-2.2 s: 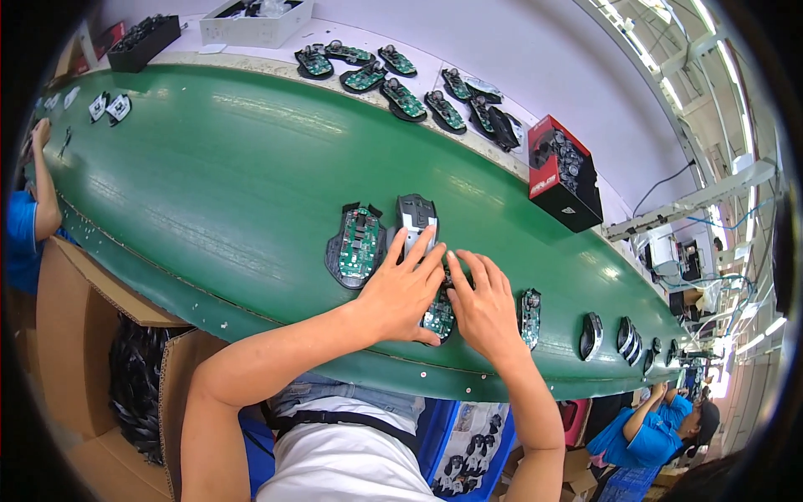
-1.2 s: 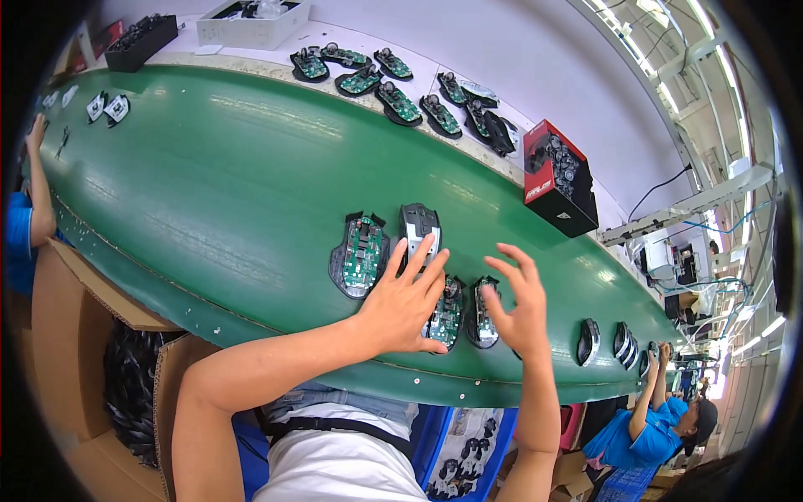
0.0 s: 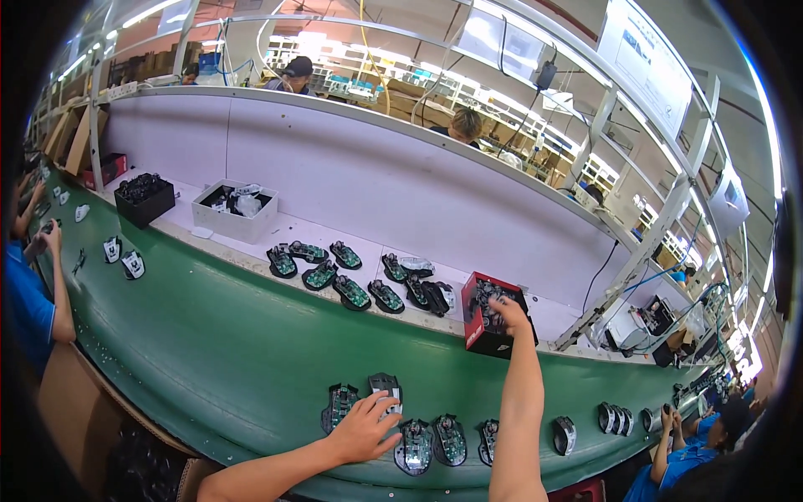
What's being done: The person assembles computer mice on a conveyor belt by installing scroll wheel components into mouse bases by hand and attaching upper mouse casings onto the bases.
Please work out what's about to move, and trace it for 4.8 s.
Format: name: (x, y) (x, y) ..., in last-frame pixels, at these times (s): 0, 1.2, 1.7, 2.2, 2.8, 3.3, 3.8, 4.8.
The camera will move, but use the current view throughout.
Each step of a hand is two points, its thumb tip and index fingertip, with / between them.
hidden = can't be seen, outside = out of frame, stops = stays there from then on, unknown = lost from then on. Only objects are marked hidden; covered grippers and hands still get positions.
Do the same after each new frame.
bunch of scroll wheels: (494, 305) (372, 415) (336, 382) (338, 379) (342, 383) (344, 386) (348, 388) (359, 396)
single scroll wheel: hidden hidden (403, 412) (391, 417) (394, 414) (409, 398) (399, 404) (386, 397)
left hand: (399, 437)/(398, 418) (364, 392)/(388, 399) (326, 355)/(347, 368) (349, 366)/(350, 379) (355, 371)/(351, 380) (358, 375)/(354, 380) (362, 379)/(359, 386) (372, 389)/(367, 393)
right hand: (489, 300)/(489, 299) (382, 425)/(384, 407) (399, 414)/(389, 393) (386, 411)/(373, 406) (386, 414)/(383, 405) (399, 403)/(403, 387) (395, 409)/(396, 391) (388, 409)/(383, 389)

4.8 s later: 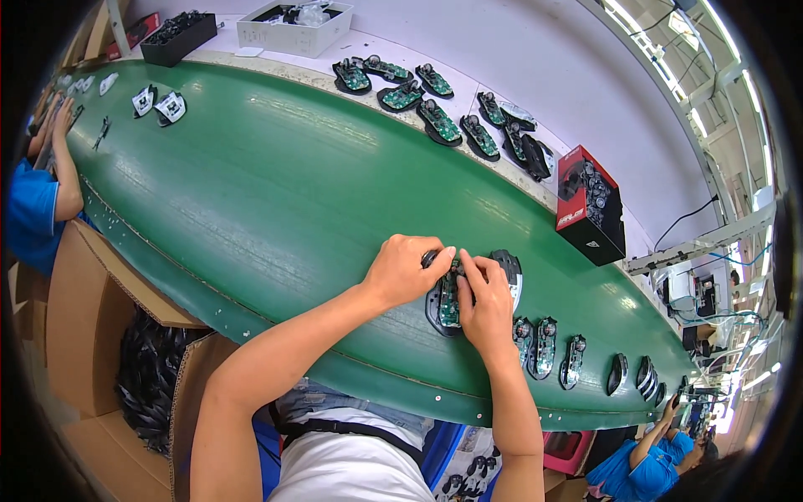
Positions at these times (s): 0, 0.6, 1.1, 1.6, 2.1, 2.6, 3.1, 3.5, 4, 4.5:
bunch of scroll wheels: (429, 259) (432, 267) (433, 269) (430, 263) (432, 265) (433, 270) (433, 278) (433, 278) (433, 273) (432, 257)
single scroll wheel: (458, 265) (458, 271) (490, 282) stops
black and silver mouse casing: (507, 276) (507, 276) (507, 276) (538, 281) (614, 355) (593, 352) (588, 352) (586, 353) (584, 361) (601, 357)
left hand: (450, 253)/(440, 256) (450, 260)/(444, 261) (456, 262)/(445, 267) (449, 261)/(446, 261) (448, 255)/(443, 270) (450, 261)/(443, 277) (450, 266)/(442, 284) (451, 270)/(440, 284) (453, 266)/(438, 282) (451, 250)/(441, 271)
right hand: (460, 283)/(462, 255) (462, 286)/(465, 255) (477, 287)/(478, 271) (495, 278)/(509, 249) (603, 342)/(612, 320) (579, 350)/(595, 332) (592, 351)/(594, 336) (596, 347)/(593, 335) (601, 340)/(600, 333) (520, 201)/(519, 191)

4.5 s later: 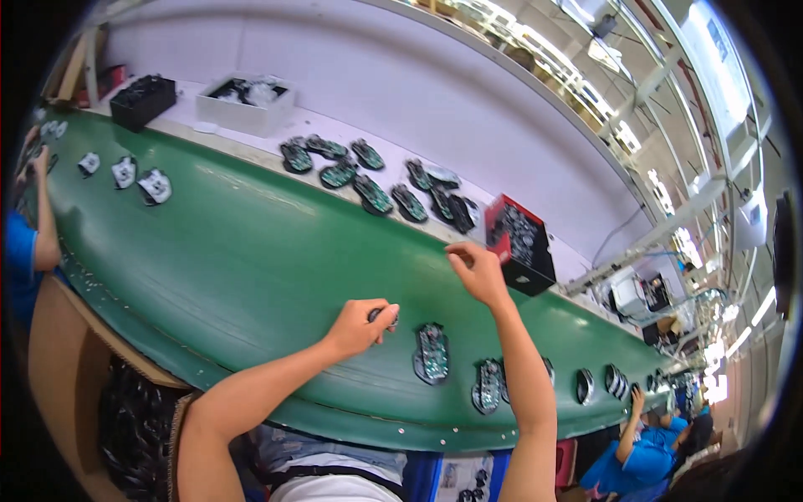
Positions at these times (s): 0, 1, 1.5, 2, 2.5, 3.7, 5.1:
bunch of scroll wheels: (380, 316) (375, 301) (365, 279) (379, 259) (358, 272) (382, 284) (394, 348)
black and silver mouse casing: (124, 172) (124, 172) (124, 172) (124, 172) (124, 172) (136, 204) (537, 376)
left hand: (396, 308)/(390, 328) (388, 271)/(388, 299) (369, 243)/(383, 267) (392, 250)/(386, 263) (373, 265)/(370, 267) (398, 282)/(391, 283) (405, 349)/(400, 344)
right hand: (452, 257)/(451, 248) (524, 342)/(536, 325) (383, 247)/(383, 232) (149, 181)/(152, 143) (145, 232)/(142, 208) (133, 221)/(134, 188) (531, 377)/(543, 360)

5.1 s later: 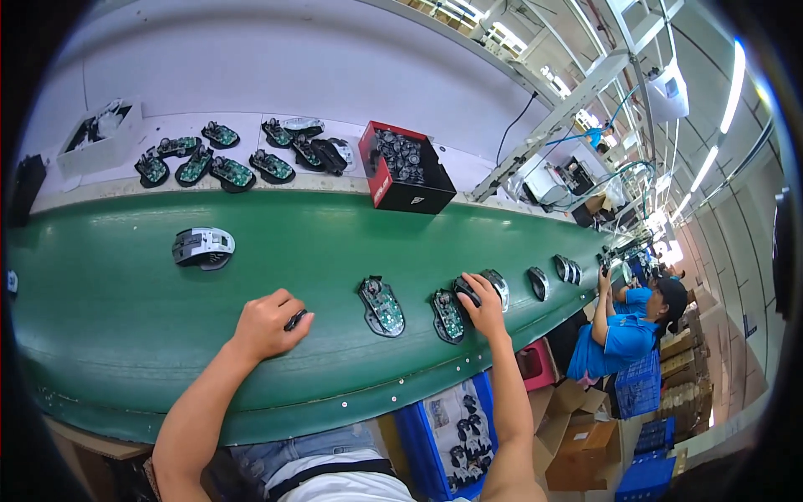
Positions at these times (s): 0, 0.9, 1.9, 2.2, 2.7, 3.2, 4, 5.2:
black and silver mouse casing: (465, 294) (465, 292) (476, 293) (477, 283) (468, 264) (462, 273) (475, 275) (486, 278)
mouse base with green circuit board: hidden hidden hidden (475, 292) (465, 272) (462, 278) (471, 281) hidden
left hand: (306, 317)/(299, 314) (308, 318)/(302, 317) (307, 321)/(300, 318) (306, 317)/(300, 316) (316, 320)/(309, 316) (314, 323)/(307, 319) (312, 323)/(306, 320) (320, 332)/(312, 325)
right hand: (460, 296)/(466, 275) (469, 286)/(465, 272) (478, 272)/(483, 271) (468, 290)/(485, 274) (464, 264)/(482, 247) (464, 288)/(469, 267) (478, 284)/(485, 264) (283, 262)/(271, 221)

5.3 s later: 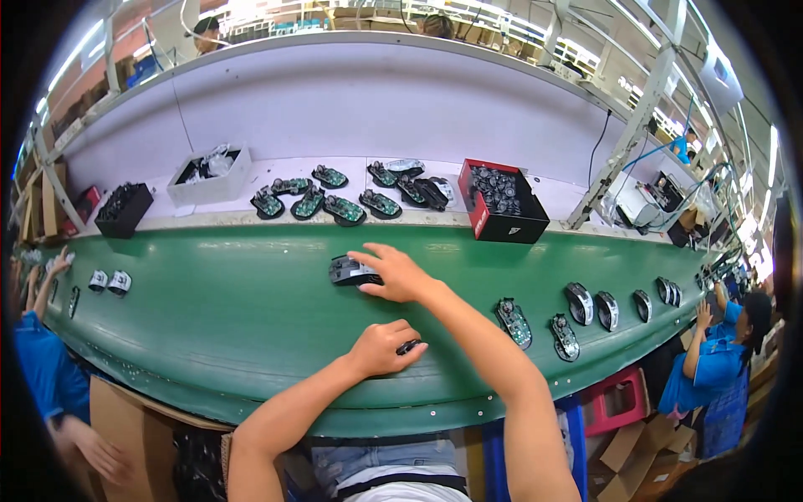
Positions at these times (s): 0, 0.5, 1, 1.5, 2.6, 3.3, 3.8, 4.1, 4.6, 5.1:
bunch of scroll wheels: (408, 346) (411, 348) (414, 349) (414, 347) (410, 330) (411, 328) (411, 326) (419, 327) (427, 331) hidden
black and silver mouse casing: (359, 270) (560, 291) (562, 329) (560, 324) (565, 332) (560, 329) (561, 326) (568, 326) stops
left hand: (421, 348)/(415, 343) (425, 348)/(416, 345) (429, 348)/(420, 345) (428, 348)/(420, 344) (426, 329)/(418, 332) unknown
right hand: (365, 284)/(351, 250) (569, 303)/(576, 278) (570, 337)/(575, 314) (569, 332)/(569, 311) (581, 317)/(574, 307) (563, 331)/(562, 311) (566, 327)/(563, 310) (562, 321)/(567, 300) (482, 309)/(494, 281) (275, 271)/(266, 261)

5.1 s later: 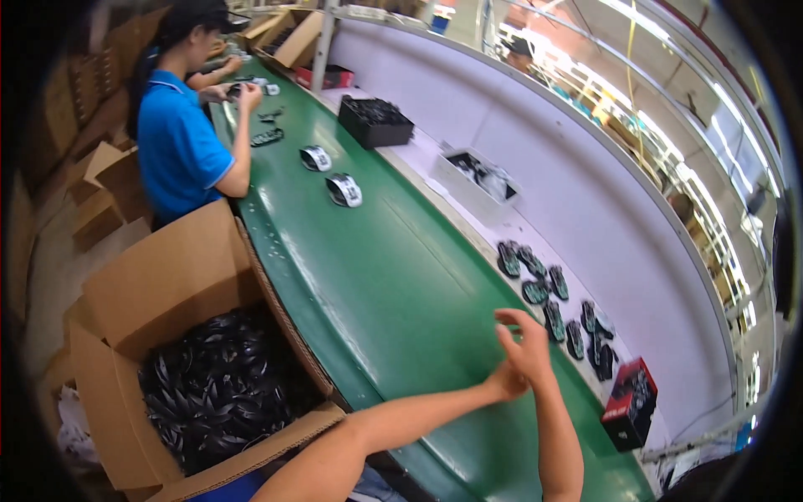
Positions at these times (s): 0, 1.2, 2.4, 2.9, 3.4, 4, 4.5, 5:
bunch of scroll wheels: hidden hidden (529, 402) (531, 410) (534, 416) (522, 402) (519, 388) (517, 405)
black and silver mouse casing: (344, 190) (569, 308) (566, 491) (569, 490) (580, 488) (587, 492) stops
mouse base with green circuit board: (575, 339) (575, 339) (575, 339) (575, 339) (575, 339) (570, 343) (562, 406) (552, 433)
left hand: (539, 377)/(537, 370) (532, 390)/(532, 380) (544, 406)/(534, 405) (544, 415)/(537, 413) (549, 418)/(541, 415) (541, 398)/(533, 410) (539, 383)/(530, 396) (536, 405)/(541, 408)
right hand: (501, 329)/(500, 313) (554, 334)/(565, 301) (573, 494)/(595, 478) (563, 495)/(573, 480) (574, 485)/(588, 474) (563, 349)/(587, 344) (553, 422)/(577, 405) (545, 448)/(568, 444)

